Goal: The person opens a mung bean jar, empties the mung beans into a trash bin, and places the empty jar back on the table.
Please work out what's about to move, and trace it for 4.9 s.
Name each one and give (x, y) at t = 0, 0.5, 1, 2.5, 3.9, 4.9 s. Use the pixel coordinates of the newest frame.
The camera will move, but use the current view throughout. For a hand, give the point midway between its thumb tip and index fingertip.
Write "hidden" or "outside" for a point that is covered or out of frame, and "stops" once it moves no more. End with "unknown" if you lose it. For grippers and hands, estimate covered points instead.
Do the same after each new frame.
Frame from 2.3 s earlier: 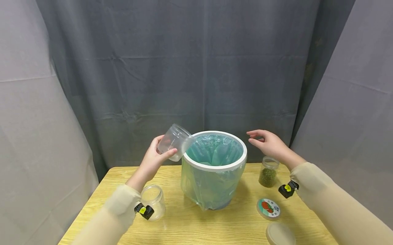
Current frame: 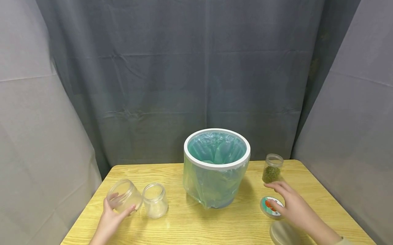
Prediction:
wide clear plastic jar: (125, 197) (126, 206) (128, 211) stops
left hand: (133, 197) (134, 206) (136, 208) (131, 205) (157, 185) (182, 185)
right hand: (269, 190) (270, 195) (271, 197) (272, 199) (273, 189) (273, 170)

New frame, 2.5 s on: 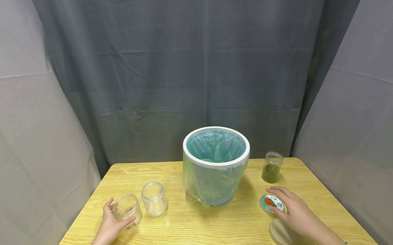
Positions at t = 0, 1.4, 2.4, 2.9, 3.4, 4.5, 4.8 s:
left hand: (131, 204) (156, 184) (182, 184) (187, 188) (189, 191) stops
right hand: (271, 197) (272, 187) (272, 168) (275, 159) (275, 155) stops

